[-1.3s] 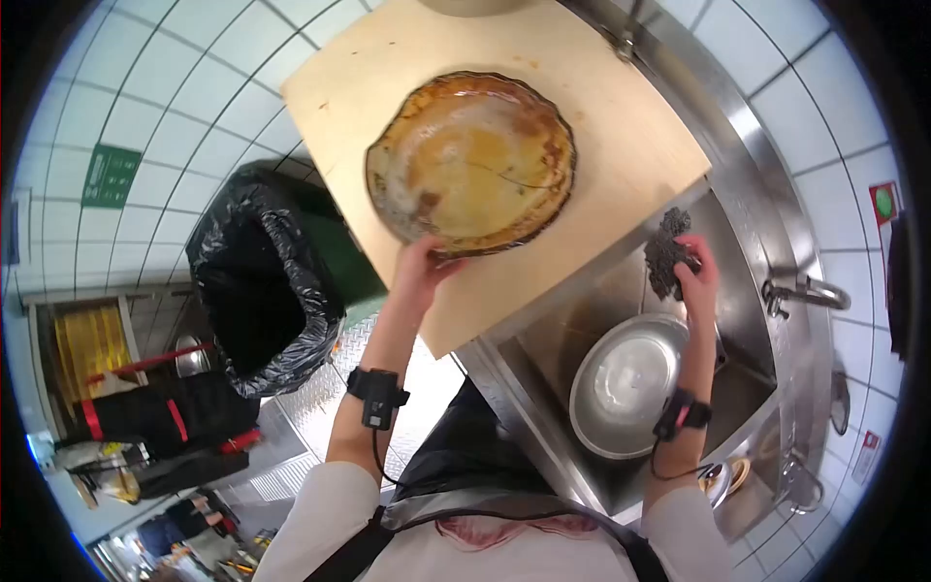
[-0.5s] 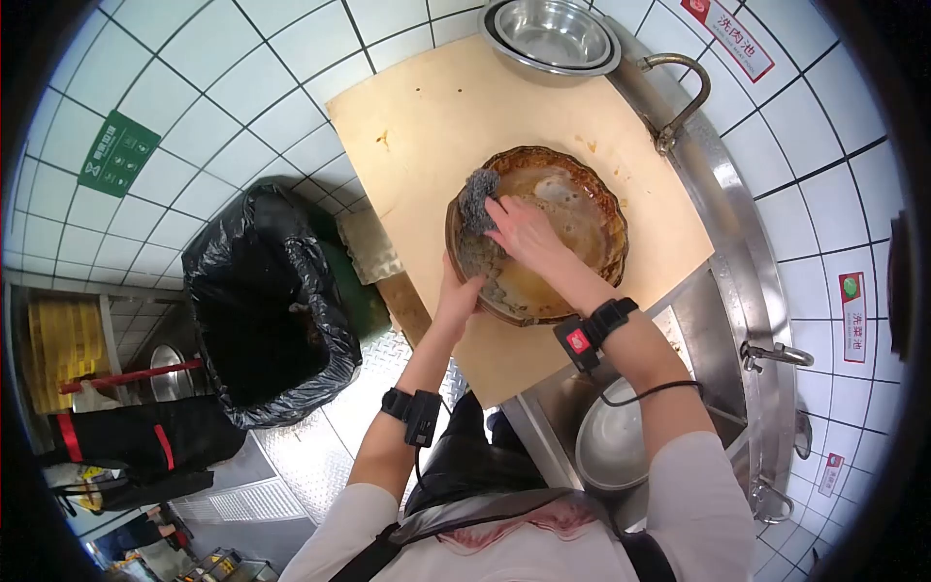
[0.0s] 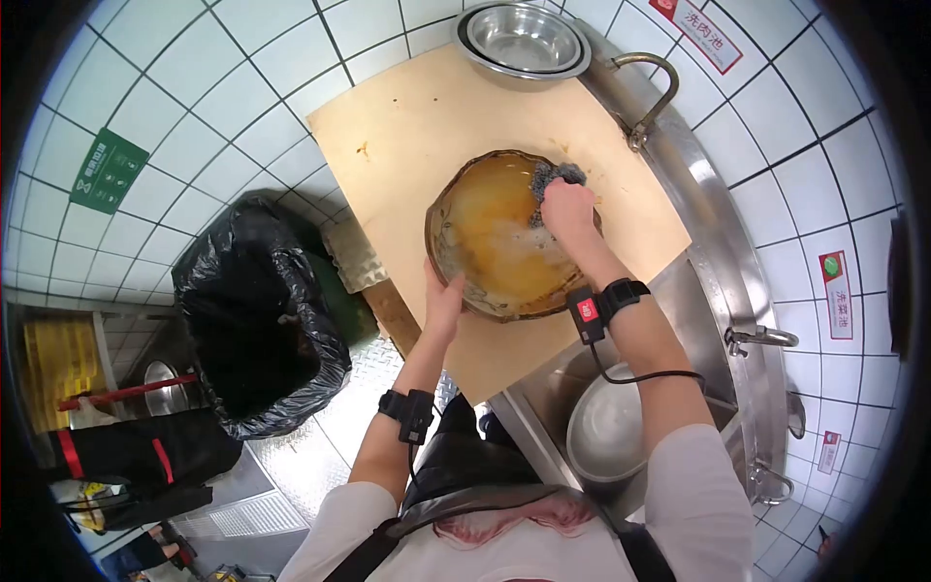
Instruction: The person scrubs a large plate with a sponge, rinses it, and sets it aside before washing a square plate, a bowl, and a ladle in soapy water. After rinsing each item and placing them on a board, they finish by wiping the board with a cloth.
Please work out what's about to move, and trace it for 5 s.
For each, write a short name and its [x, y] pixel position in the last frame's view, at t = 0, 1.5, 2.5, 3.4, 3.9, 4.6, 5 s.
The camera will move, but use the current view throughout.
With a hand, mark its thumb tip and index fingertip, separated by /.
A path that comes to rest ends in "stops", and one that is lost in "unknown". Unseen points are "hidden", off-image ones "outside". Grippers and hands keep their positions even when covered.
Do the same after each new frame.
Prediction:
large scalloped ceramic plate: [512, 234] [513, 235] [625, 284] [683, 357] [675, 340] [679, 353] [690, 360]
steel wool scourer: [553, 185] [476, 273] [646, 286] [677, 356] [666, 336] [664, 349] [681, 340]
left hand: [461, 276]/[441, 252] [446, 253]/[460, 258] [574, 319]/[569, 298] [669, 383]/[661, 362] [666, 363]/[656, 344] [673, 370]/[660, 359] [676, 366]/[663, 358]
right hand: [556, 198]/[561, 191] [490, 293]/[494, 282] [671, 314]/[675, 307] [700, 373]/[706, 364] [681, 360]/[688, 348] [691, 362]/[690, 353] [705, 356]/[705, 353]

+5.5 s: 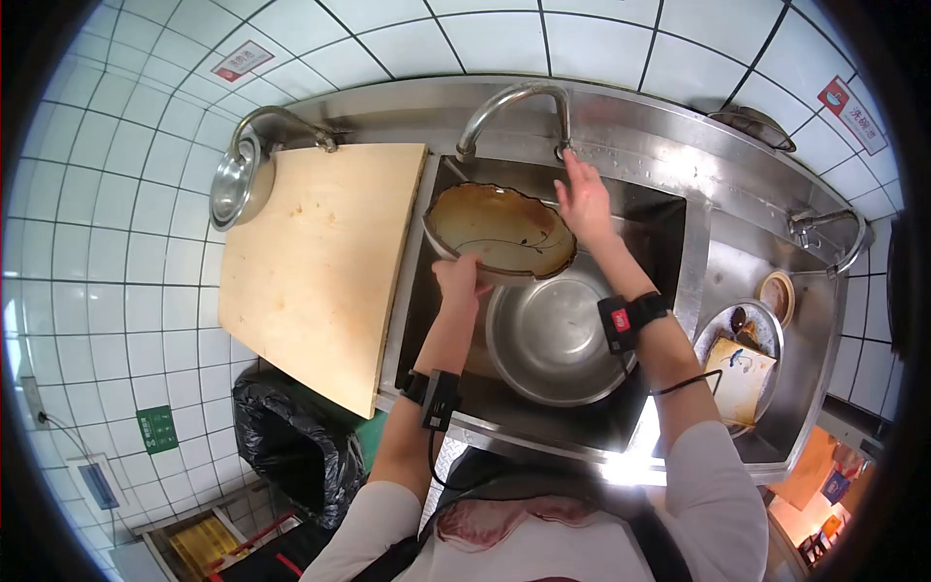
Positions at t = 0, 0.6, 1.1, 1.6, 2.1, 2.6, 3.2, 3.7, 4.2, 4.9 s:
large scalloped ceramic plate: [499, 233] [495, 233] [493, 254] [538, 282] [714, 352] [663, 411] [327, 331] [348, 315] stops
left hand: [473, 257]/[467, 261] [465, 250]/[450, 253] [464, 263]/[461, 258] [480, 318]/[482, 309] [650, 405]/[640, 377] [596, 469]/[589, 440] [337, 363]/[343, 354] [694, 394]/[689, 382] [728, 382]/[721, 383] [712, 379]/[699, 369]
right hand: [562, 185]/[569, 158] [570, 163]/[572, 153] [648, 308]/[647, 298] [713, 452]/[715, 445] [772, 421]/[771, 415] [767, 420]/[766, 416] [757, 423]/[755, 420] [755, 337]/[757, 333] [738, 339]/[737, 330] [742, 337]/[744, 328]

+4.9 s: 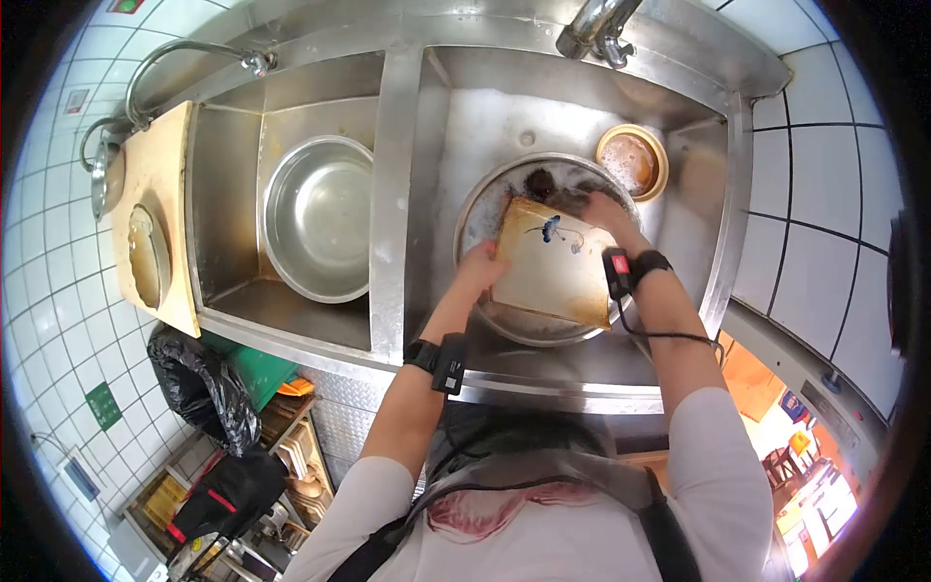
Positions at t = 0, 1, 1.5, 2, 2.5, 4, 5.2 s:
square plate with blue flower: [553, 263] [470, 212] [474, 230] [464, 227] [510, 251] [498, 276] [499, 264]
white dishcloth: hidden hidden hidden hidden [601, 267] [496, 238] [563, 250]
left hand: [512, 263]/[498, 250] [441, 260]/[435, 228] [447, 272]/[439, 238] [437, 276]/[423, 247] [486, 291]/[481, 263] [477, 313]/[474, 291] [456, 266]/[458, 253]
right hand: [574, 208]/[585, 198] [504, 303]/[494, 286] [567, 328]/[570, 319] [485, 288]/[499, 284] [578, 309]/[578, 280] [490, 271]/[487, 244] [554, 278]/[553, 260]

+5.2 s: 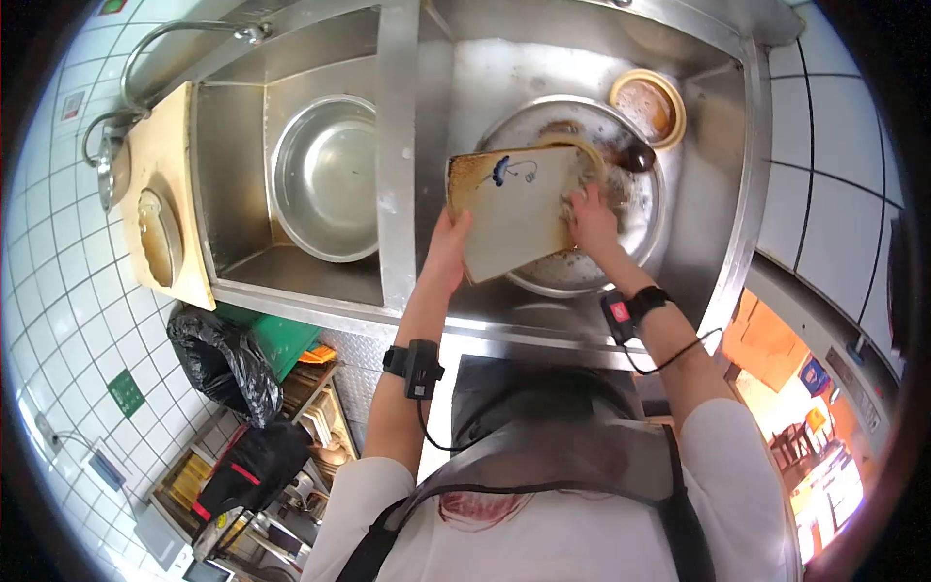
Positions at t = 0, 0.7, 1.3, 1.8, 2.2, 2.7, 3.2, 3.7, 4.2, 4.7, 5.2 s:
square plate with blue flower: [512, 210] [528, 226] [555, 229] [526, 227] [527, 226] [535, 220] [548, 223] [288, 257] [318, 185] [345, 173] [360, 170]
white dishcloth: [580, 196] [591, 212] [630, 215] [597, 214] [590, 167] [519, 277] [578, 239] [616, 184] [554, 223] [575, 224] [566, 237]
left hand: [468, 213]/[469, 200] [500, 239]/[494, 218] [539, 256]/[551, 254] [473, 232]/[506, 224] [465, 230]/[511, 220] [450, 226]/[503, 222] [537, 248]/[531, 232] [288, 312]/[279, 297] [350, 200]/[340, 185] [368, 195]/[359, 181] [339, 191]/[331, 197]
right hand: [571, 226]/[570, 207] [603, 228]/[604, 212] [641, 225]/[647, 206] [576, 253]/[572, 227] [577, 191]/[583, 169] [552, 302]/[540, 295] [578, 274]/[574, 243] [619, 200]/[624, 181] [564, 233]/[567, 215] [576, 240]/[581, 224] [570, 249]/[577, 231]

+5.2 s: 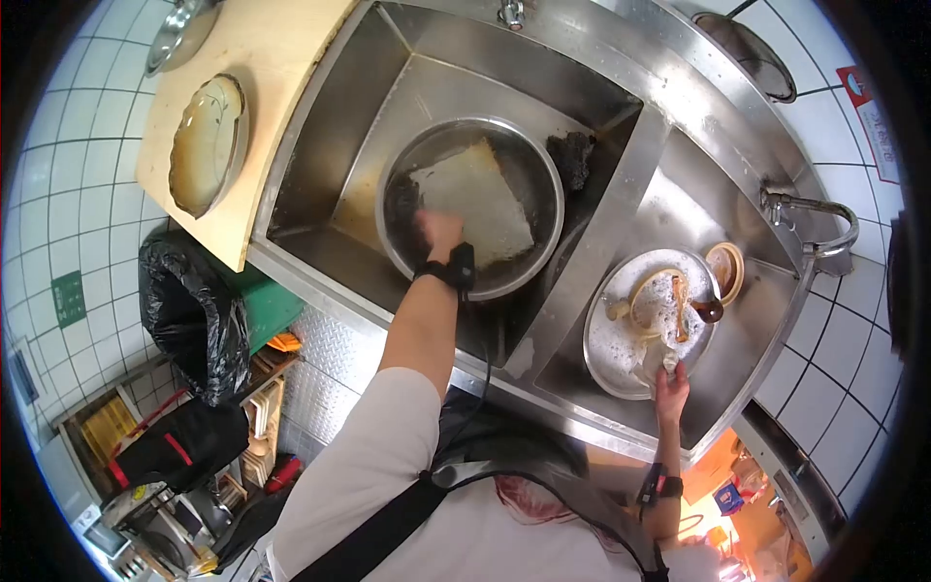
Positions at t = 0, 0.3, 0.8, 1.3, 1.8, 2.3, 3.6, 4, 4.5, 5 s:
square plate with blue flower: [471, 202] [470, 212] [407, 206] [296, 66] [303, 31] [300, 23] stops
white dishcloth: [660, 359] [659, 365] [663, 333] [676, 328] [646, 378] [675, 301] [669, 304] [655, 334] [644, 322] [658, 300]
tan ceramic bowl with handle: [662, 303] [662, 303] [662, 303] [662, 303] [662, 303] [662, 303] [648, 332] [638, 292] [666, 310] [656, 306]
left hand: [441, 211]/[425, 212] [451, 230]/[440, 219] [411, 215]/[385, 201] [256, 80]/[257, 69] [280, 62]/[280, 60] [627, 299]/[624, 280] [631, 367]/[630, 368] [622, 338]/[617, 336] [646, 362]/[641, 358] [640, 349]/[637, 348]
right hand: [662, 370]/[668, 358] [660, 375]/[667, 362] [666, 349]/[670, 334] [671, 338]/[679, 322] [649, 384]/[658, 376] [648, 305]/[661, 288] [668, 326]/[666, 318] [660, 339]/[658, 327] [655, 333]/[661, 311] [651, 331]/[651, 309]

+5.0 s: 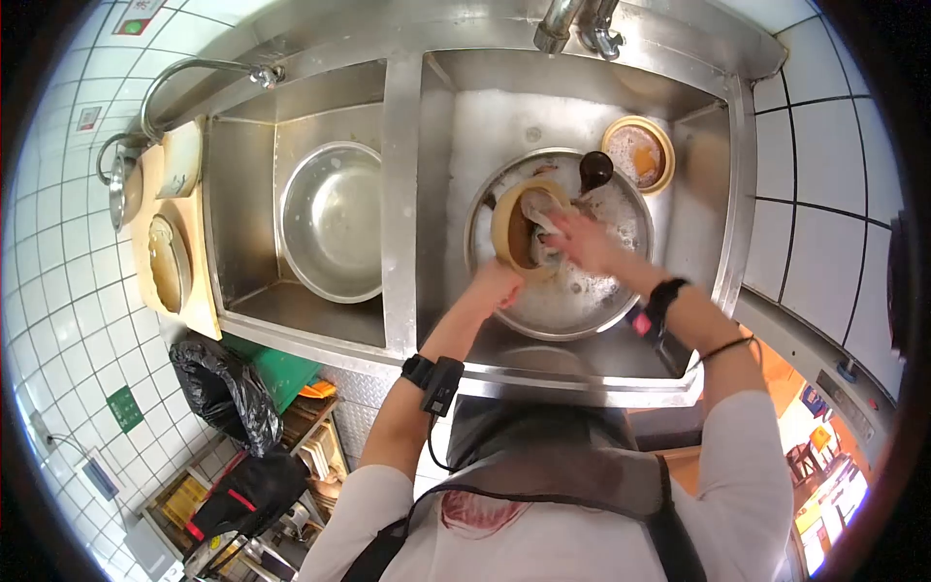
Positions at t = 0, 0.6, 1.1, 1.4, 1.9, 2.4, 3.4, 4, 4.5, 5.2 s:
white dishcloth: [543, 220] [564, 227] [586, 235] [567, 180] [591, 232] [586, 279] [560, 241] hidden hidden [592, 244]
tan ceramic bowl with handle: [529, 228] [546, 247] [540, 230] [576, 255] [522, 201] [266, 229] [312, 215] [176, 233] [148, 177] [152, 166]
left hand: [521, 282]/[517, 283] [485, 229]/[508, 235] [524, 220]/[535, 229] [567, 235]/[566, 245] [491, 181]/[512, 187] [240, 227]/[269, 203] [332, 212]/[334, 201] [173, 239]/[193, 221] [182, 166]/[172, 164] [236, 183]/[238, 174]
right hand: [552, 257]/[539, 233] [601, 224]/[571, 229] [590, 254]/[586, 231] [562, 185]/[557, 164] [561, 249]/[588, 236] [587, 301]/[598, 276] [547, 281]/[571, 254] [522, 267]/[537, 236] [547, 286]/[562, 257] [593, 260]/[612, 238]

